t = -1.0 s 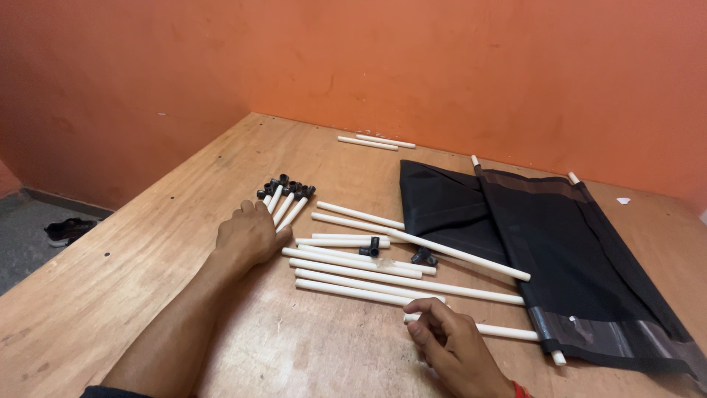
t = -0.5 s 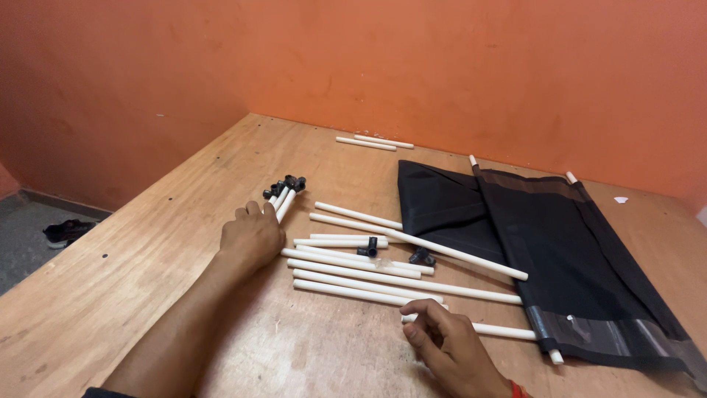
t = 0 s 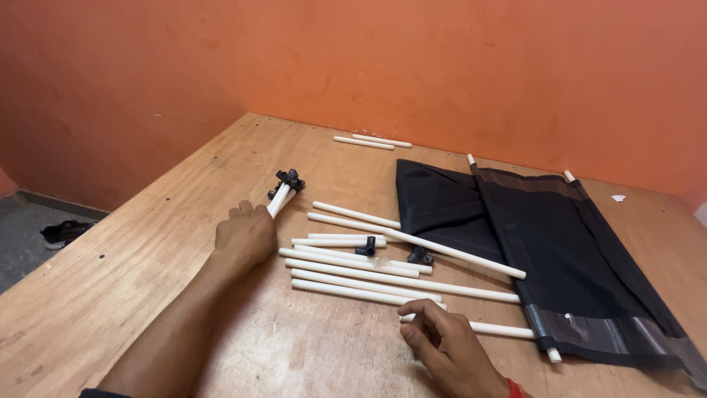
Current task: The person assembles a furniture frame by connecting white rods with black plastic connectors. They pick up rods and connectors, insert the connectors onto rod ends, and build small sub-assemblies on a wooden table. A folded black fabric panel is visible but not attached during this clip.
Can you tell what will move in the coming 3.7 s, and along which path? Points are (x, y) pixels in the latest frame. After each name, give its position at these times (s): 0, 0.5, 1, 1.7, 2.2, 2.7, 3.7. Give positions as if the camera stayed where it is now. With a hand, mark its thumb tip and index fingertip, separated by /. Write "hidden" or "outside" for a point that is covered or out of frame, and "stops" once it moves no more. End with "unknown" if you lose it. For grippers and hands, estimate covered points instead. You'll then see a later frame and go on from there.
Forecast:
bundle of white rods with black connectors: (277, 203) (281, 209) (275, 206) (236, 168) (229, 171) (238, 175) (257, 176)
left hand: (264, 226)/(259, 219) (263, 224)/(259, 216) (256, 225)/(255, 215) (250, 181)/(258, 180) (253, 183)/(256, 175) (260, 193)/(262, 189) (269, 193)/(274, 195)

